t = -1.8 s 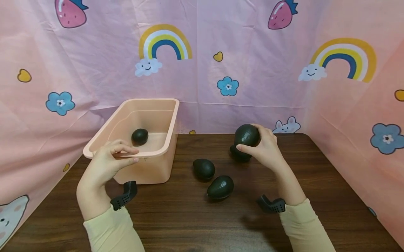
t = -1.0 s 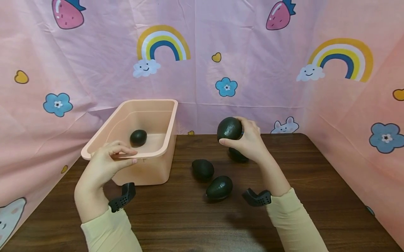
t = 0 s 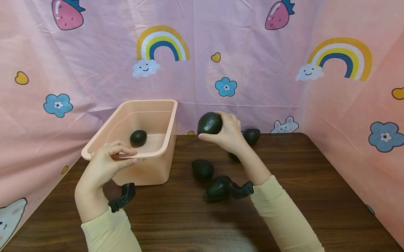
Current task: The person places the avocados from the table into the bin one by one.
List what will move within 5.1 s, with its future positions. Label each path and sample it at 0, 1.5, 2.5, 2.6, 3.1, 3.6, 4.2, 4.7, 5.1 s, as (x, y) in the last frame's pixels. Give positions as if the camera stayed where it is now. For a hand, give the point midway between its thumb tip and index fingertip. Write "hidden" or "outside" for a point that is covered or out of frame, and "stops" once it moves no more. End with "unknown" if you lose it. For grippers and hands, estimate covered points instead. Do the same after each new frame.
dark green avocado: (210, 125) (172, 128) (158, 131) (157, 131) (154, 131) (153, 132) hidden hidden hidden
right hand: (201, 123) (164, 128) (149, 131) (148, 131) (146, 131) (145, 131) (148, 130) (151, 131) (153, 134)

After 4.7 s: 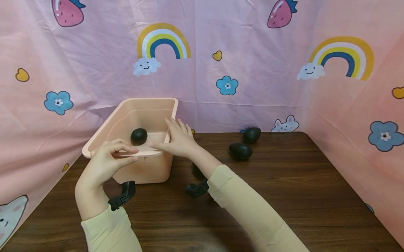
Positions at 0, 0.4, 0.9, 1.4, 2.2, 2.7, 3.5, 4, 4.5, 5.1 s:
right hand: (152, 130) (154, 133) (164, 132) (174, 133) (188, 139) (193, 145) unknown

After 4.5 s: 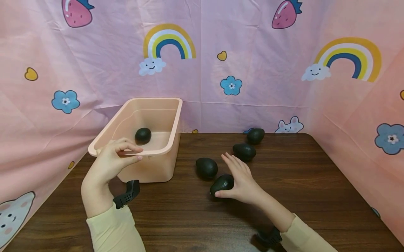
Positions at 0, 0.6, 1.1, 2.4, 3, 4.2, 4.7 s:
right hand: (212, 173) (214, 178) (214, 179) (213, 185) (212, 187) (215, 181) (214, 179)

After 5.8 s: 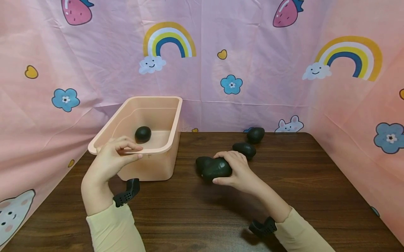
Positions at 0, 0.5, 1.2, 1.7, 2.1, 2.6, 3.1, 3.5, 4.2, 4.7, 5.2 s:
dark green pear-shaped avocado: (217, 169) (216, 167) (213, 163) (209, 160) (206, 156) (202, 150) (198, 144) (193, 138) (185, 131) (175, 127) (167, 127)
right hand: (207, 169) (206, 167) (203, 163) (198, 160) (194, 156) (191, 150) (187, 142) (182, 137) (175, 130) (165, 126) (157, 126)

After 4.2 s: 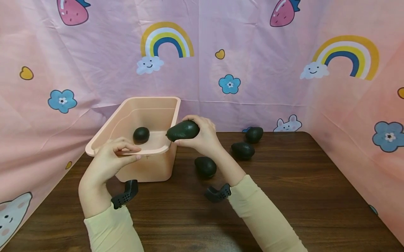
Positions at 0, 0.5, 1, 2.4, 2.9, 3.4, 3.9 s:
dark green pear-shaped avocado: (184, 131) (174, 127) (164, 127) (150, 130) (160, 145) stops
right hand: (173, 131) (163, 127) (156, 127) (145, 125) (147, 125) (151, 129) (158, 129)

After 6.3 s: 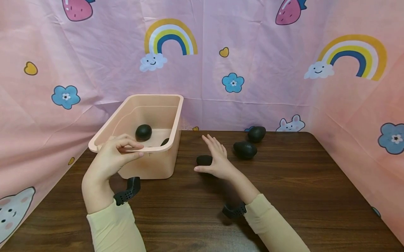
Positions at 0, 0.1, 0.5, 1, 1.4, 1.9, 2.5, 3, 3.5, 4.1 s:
right hand: (192, 151) (193, 152) (195, 156) (199, 160) (200, 161) stops

